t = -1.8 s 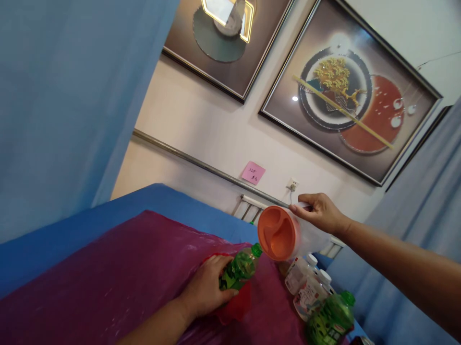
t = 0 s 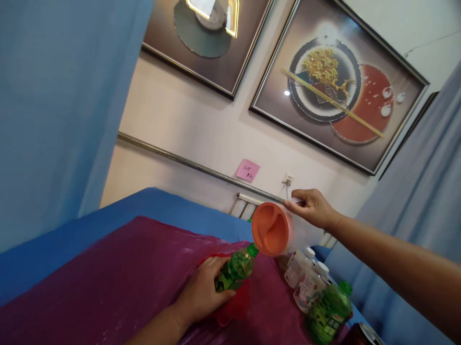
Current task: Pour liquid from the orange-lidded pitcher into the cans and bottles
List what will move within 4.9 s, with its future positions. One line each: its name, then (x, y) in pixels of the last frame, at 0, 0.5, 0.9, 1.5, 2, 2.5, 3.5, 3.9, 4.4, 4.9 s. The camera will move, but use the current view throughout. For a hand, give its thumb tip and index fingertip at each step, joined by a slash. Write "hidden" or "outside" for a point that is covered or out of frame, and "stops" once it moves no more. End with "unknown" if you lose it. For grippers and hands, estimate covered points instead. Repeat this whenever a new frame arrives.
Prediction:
clear plastic pitcher: (291, 230) (276, 258) (276, 259) (280, 260) stops
orange pitcher lid: (270, 229) (283, 227) (291, 234) stops
green plastic bottle: (236, 270) (234, 265) (235, 260) (238, 259) (238, 260) (245, 270) (357, 335) (363, 342) stops
left hand: (230, 294)/(234, 261) (232, 281)/(232, 254) (234, 275)/(230, 254) (238, 275)/(230, 252) (237, 277)/(229, 252) (239, 286)/(237, 259) (237, 271)/(234, 255) (231, 275)/(234, 263) (190, 236)/(185, 234) (178, 244)/(171, 238)
right hand: (283, 203)/(304, 209) (306, 242)/(301, 257) (305, 263)/(301, 263) outside outside (244, 297)/(256, 256) (347, 329)/(363, 331) outside outside outside

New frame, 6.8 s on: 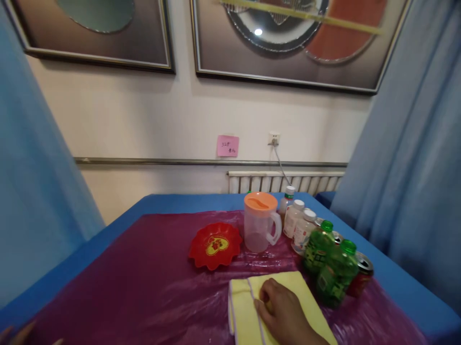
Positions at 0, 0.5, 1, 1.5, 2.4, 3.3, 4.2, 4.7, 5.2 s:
right hand: (264, 303)/(263, 304) (264, 296)/(265, 301) (272, 229)/(276, 223) (286, 223)/(287, 223) (242, 214)/(273, 188) (243, 206)/(258, 182) (182, 270)/(181, 253) unknown

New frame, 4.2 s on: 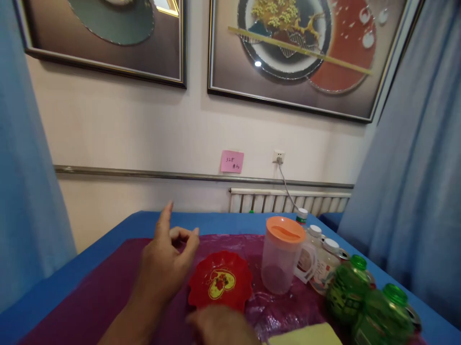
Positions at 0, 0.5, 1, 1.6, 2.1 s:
left hand: (198, 228)/(171, 201) (190, 219)/(173, 205) (247, 230)/(244, 215) (289, 229)/(288, 230) (293, 228)/(288, 229)

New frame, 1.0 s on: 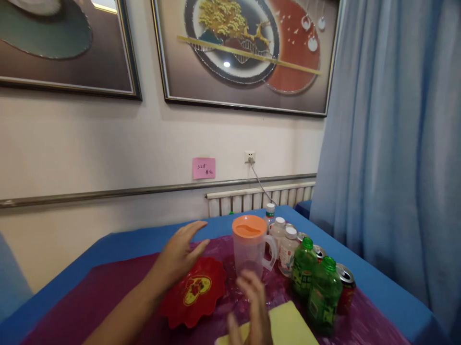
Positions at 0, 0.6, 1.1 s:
left hand: (207, 240)/(208, 226) (253, 230)/(252, 232) (256, 229)/(253, 231)
right hand: (233, 313)/(237, 280) (269, 239)/(268, 253) (268, 239)/(265, 250)

